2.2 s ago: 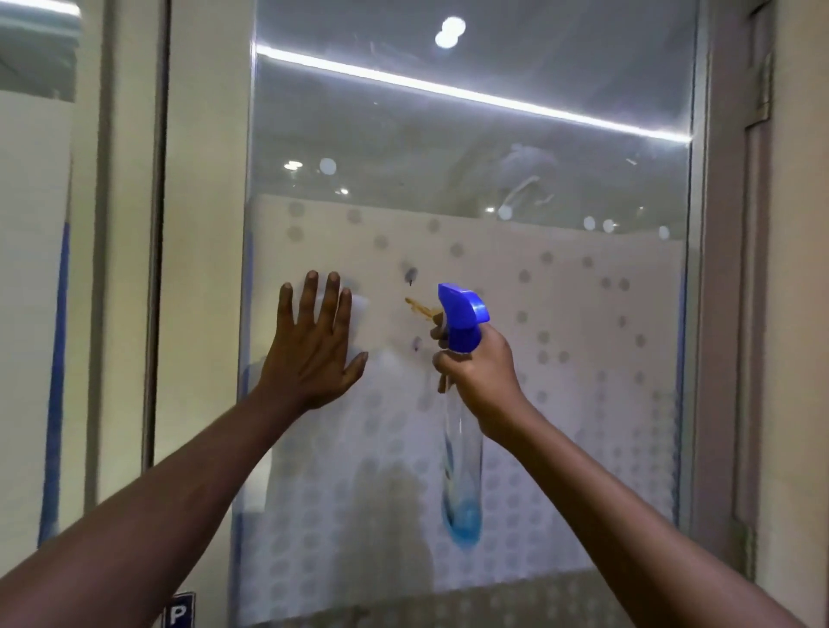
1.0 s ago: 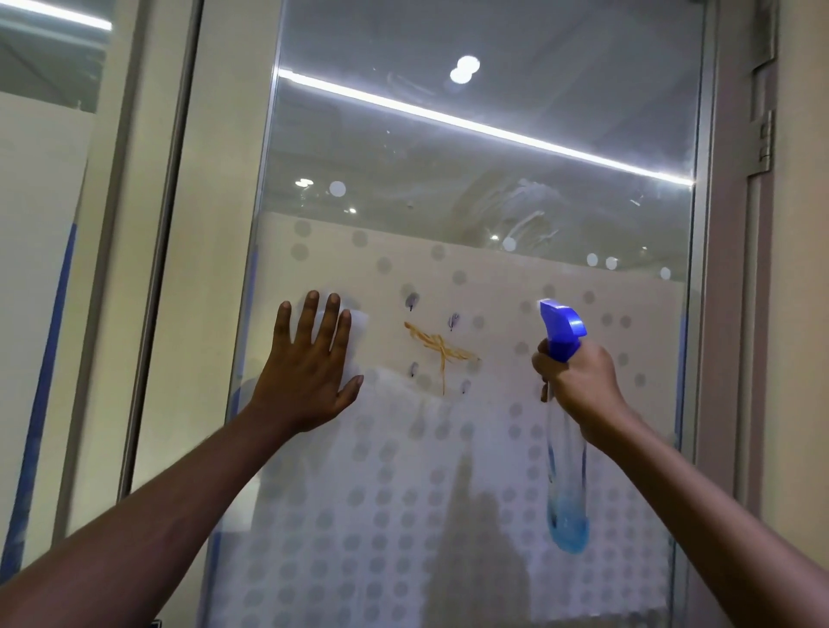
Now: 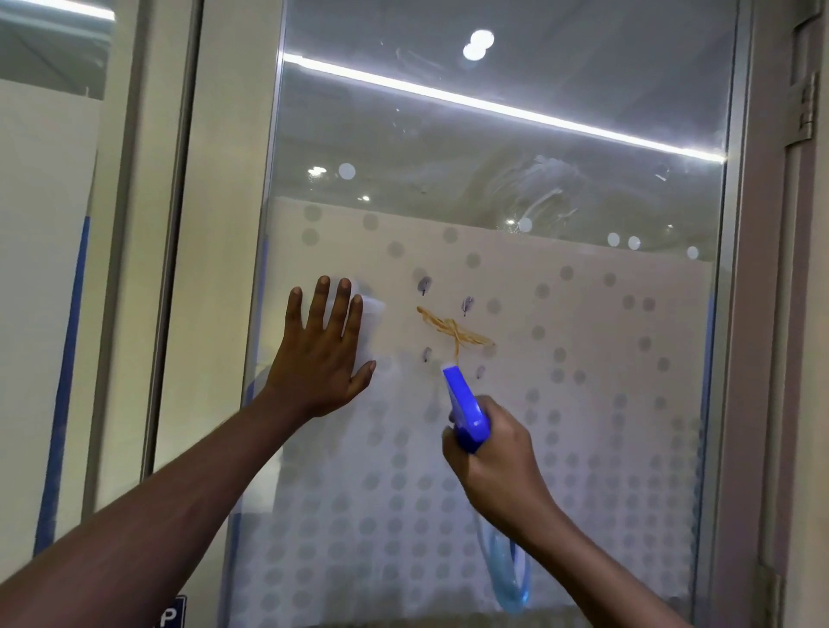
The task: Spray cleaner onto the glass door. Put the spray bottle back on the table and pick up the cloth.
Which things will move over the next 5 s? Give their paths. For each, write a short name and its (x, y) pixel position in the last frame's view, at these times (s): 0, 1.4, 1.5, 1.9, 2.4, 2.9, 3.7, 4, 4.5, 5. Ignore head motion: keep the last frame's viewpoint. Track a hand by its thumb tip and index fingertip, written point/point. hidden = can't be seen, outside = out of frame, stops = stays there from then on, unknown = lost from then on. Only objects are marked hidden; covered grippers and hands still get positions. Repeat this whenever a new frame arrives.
clear spray bottle with blue trigger head: (488, 492) (541, 534) (534, 541) (437, 612) outside hidden hidden hidden hidden hidden
left hand: (374, 355)/(354, 291) (370, 399)/(351, 335) (372, 426)/(353, 359) (308, 557)/(283, 481) outside unknown
right hand: (447, 432)/(455, 433) (513, 462)/(521, 456) (506, 467)/(516, 467) (410, 524)/(410, 513) outside unknown

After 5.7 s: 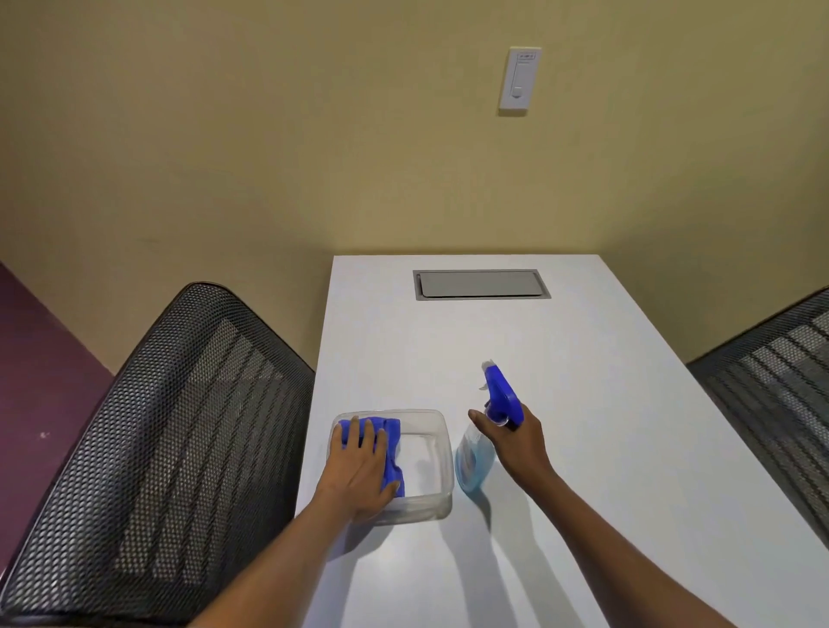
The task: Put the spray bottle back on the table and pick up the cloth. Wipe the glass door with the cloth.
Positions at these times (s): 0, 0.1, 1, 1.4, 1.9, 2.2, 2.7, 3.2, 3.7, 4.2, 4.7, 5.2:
blue microfiber cloth: (385, 452) (385, 452) (370, 439) (371, 455) (382, 437) (388, 432) (392, 604) hidden hidden hidden hidden hidden
left hand: (397, 476)/(377, 425) (397, 475)/(376, 425) (375, 474)/(358, 426) (376, 479)/(357, 434) (384, 441)/(356, 399) (410, 429)/(366, 373) outside/(437, 491) unknown
right hand: (472, 414)/(488, 408) (469, 415)/(488, 409) (372, 448)/(394, 428) (374, 462)/(379, 454) (383, 440)/(383, 428) (379, 418)/(381, 396) (438, 538)/(426, 510) unknown

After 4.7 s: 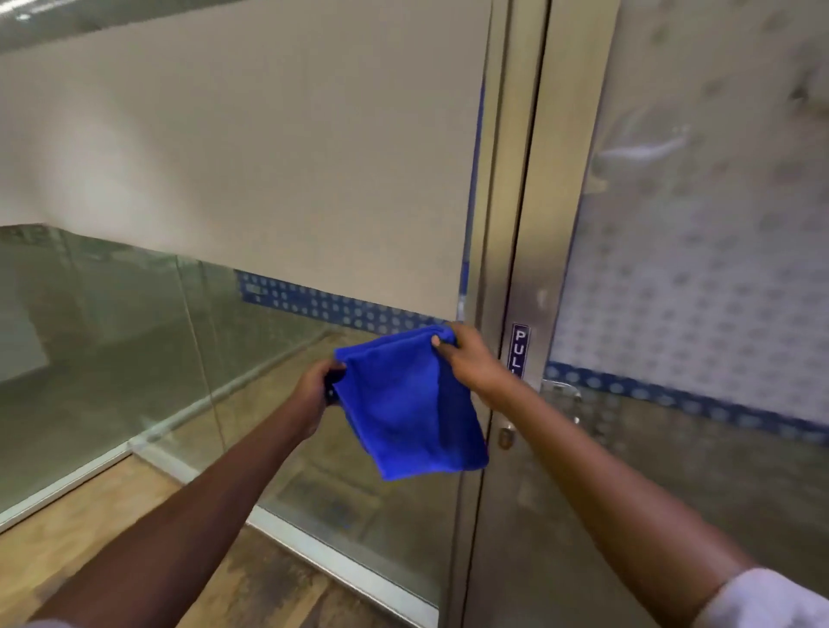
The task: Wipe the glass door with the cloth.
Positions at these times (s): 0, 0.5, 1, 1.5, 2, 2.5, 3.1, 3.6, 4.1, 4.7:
blue microfiber cloth: (408, 403) (539, 434) (643, 375) outside outside outside outside outside outside (767, 197)
left hand: (347, 365)/(355, 362) (539, 388)/(551, 356) (698, 336)/(686, 334) (812, 272)/(767, 275) (744, 155)/(733, 95) (730, 144)/(729, 69) (730, 144)/(730, 69) (721, 144)/(724, 69) (714, 159)/(713, 90) (678, 205)/(672, 147)
right hand: (433, 336)/(427, 348) (527, 327)/(524, 339) (695, 360)/(657, 347) outside outside outside (763, 111)/outside (731, 169)/(784, 99) outside (674, 192)/(719, 130)

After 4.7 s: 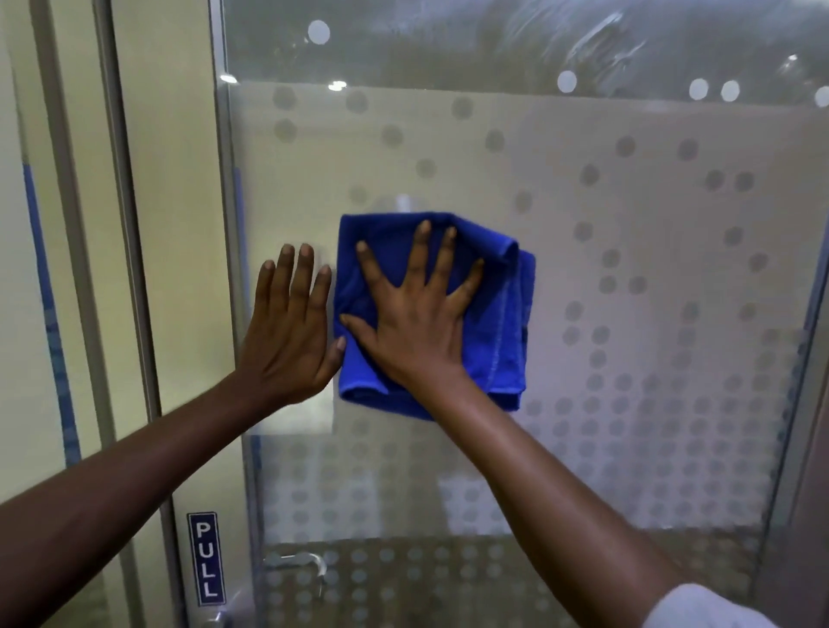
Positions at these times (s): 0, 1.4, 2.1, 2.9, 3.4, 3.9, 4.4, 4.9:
blue microfiber cloth: (434, 313) (472, 371) (511, 217) (514, 263) (490, 379) (525, 248) (504, 395) (541, 382)
left hand: (350, 327)/(324, 258) (356, 369)/(330, 292) (359, 372)/(330, 293) (358, 375)/(330, 295) (360, 377)/(328, 293) (363, 377)/(330, 294) (359, 371)/(329, 294) (402, 364)/(356, 325)
right hand: (345, 311)/(371, 241) (389, 384)/(412, 306) (415, 207)/(469, 125) (422, 248)/(480, 171) (412, 393)/(432, 307) (432, 243)/(484, 159) (432, 415)/(439, 329) (480, 346)/(506, 295)

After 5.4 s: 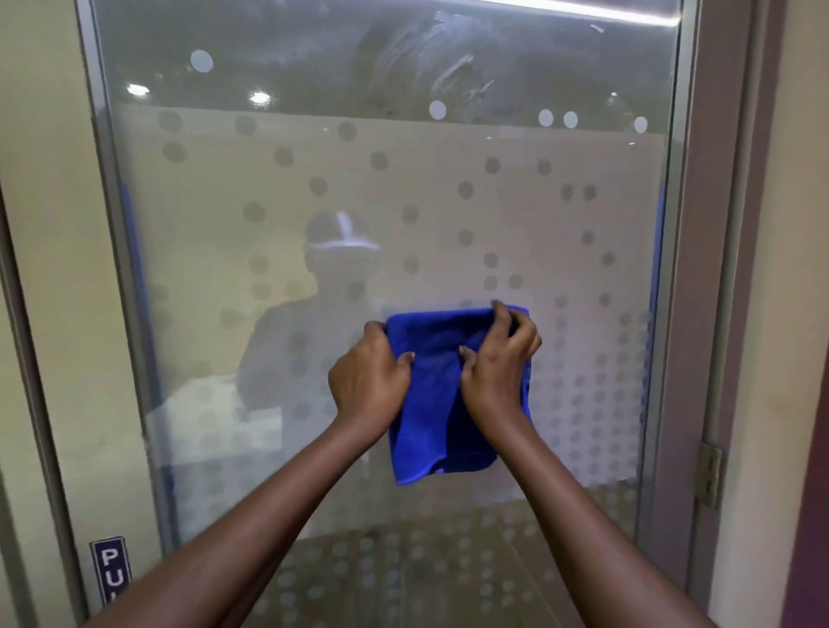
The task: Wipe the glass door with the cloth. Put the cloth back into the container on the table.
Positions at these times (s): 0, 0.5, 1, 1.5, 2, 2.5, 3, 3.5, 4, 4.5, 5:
blue microfiber cloth: (447, 391) (434, 430) (267, 564) outside hidden hidden hidden hidden hidden hidden hidden
left hand: (406, 345)/(383, 331) (366, 376)/(358, 388) (207, 479)/(205, 501) unknown
right hand: (471, 353)/(499, 306) (480, 372)/(485, 388) (316, 510)/(315, 477) outside unknown

